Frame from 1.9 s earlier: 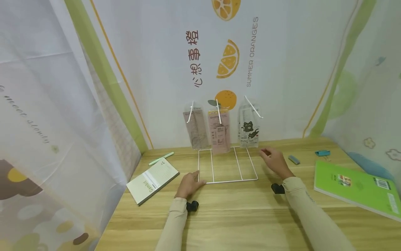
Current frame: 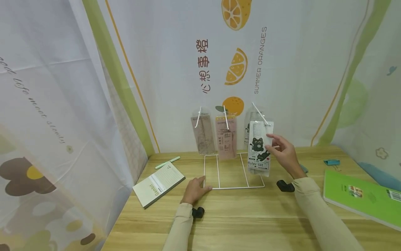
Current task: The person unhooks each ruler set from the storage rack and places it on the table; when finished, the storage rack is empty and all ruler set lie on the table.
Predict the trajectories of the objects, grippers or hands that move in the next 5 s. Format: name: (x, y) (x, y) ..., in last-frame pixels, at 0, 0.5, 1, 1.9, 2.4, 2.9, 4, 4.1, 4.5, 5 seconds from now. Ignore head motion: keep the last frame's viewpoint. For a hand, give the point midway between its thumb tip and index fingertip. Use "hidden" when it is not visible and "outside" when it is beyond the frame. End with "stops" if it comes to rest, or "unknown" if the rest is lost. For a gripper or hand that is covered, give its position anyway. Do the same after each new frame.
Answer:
white ruler set with black cats: (260, 148) (264, 156) (269, 161) (294, 218) (297, 224) stops
right hand: (268, 141) (273, 149) (278, 152) (294, 203) (299, 213) (300, 213) (266, 137) (263, 134) (258, 125) (259, 125)

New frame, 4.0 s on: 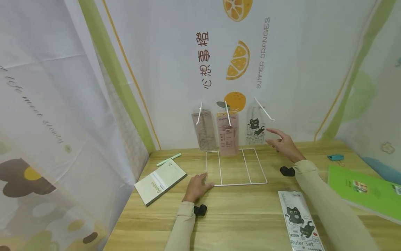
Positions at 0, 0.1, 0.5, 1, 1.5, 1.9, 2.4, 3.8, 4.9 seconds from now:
white ruler set with black cats: (256, 126) (256, 126) (255, 126) (255, 130) (260, 137) (264, 144) (269, 154) (272, 220) (272, 219)
right hand: (269, 134) (266, 130) (261, 121) (262, 121) (266, 127) (271, 133) (277, 143) (273, 204) (251, 165)

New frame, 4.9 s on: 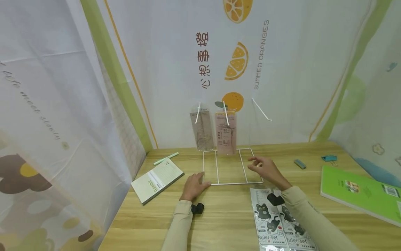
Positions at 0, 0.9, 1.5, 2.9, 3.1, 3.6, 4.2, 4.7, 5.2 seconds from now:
pink ruler set: (226, 133) (225, 133) (226, 136) (231, 155) (232, 157) (236, 168) (240, 216) stops
right hand: (248, 165) (229, 136) (230, 133) (237, 144) (238, 146) (243, 155) (241, 199) (242, 207) (242, 205)

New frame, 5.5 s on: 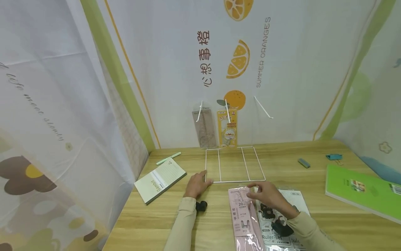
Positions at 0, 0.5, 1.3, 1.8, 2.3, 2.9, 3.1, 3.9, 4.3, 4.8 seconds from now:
yellow duck ruler set: (227, 129) (227, 129) (222, 130) (223, 135) (228, 146) (230, 158) (230, 158) (227, 215) (218, 222) (217, 221)
right hand: (247, 191) (244, 142) (230, 127) (231, 130) (236, 139) (239, 149) (239, 148) (227, 198) (219, 208) (221, 201)

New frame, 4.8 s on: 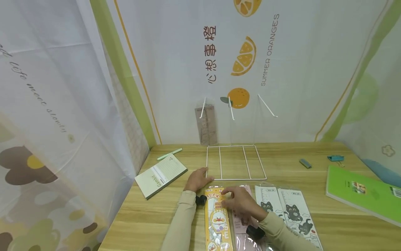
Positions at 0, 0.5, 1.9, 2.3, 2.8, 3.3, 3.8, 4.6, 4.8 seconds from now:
translucent grey-mauve ruler set: (206, 125) (206, 125) (208, 126) (209, 126) (211, 132) (209, 141) (205, 150) (201, 155) (200, 164)
left hand: (210, 174) (210, 174) (201, 127) (205, 121) (205, 122) (200, 130) (197, 139) (192, 143) (192, 151)
right hand: (222, 199) (261, 172) (261, 175) stops

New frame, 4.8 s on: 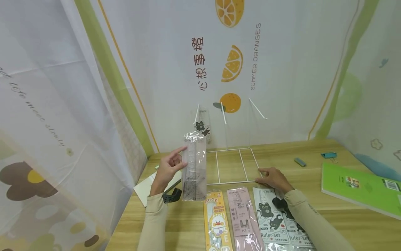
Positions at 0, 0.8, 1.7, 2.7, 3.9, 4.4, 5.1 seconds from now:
translucent grey-mauve ruler set: (195, 167) (188, 222) (188, 224) (189, 217) stops
white ruler set with black cats: (202, 125) (202, 125) (202, 125) (202, 125) (206, 128) (207, 131) (200, 145)
left hand: (186, 156) (184, 205) (182, 212) (193, 144) (200, 123) (200, 124) (194, 136)

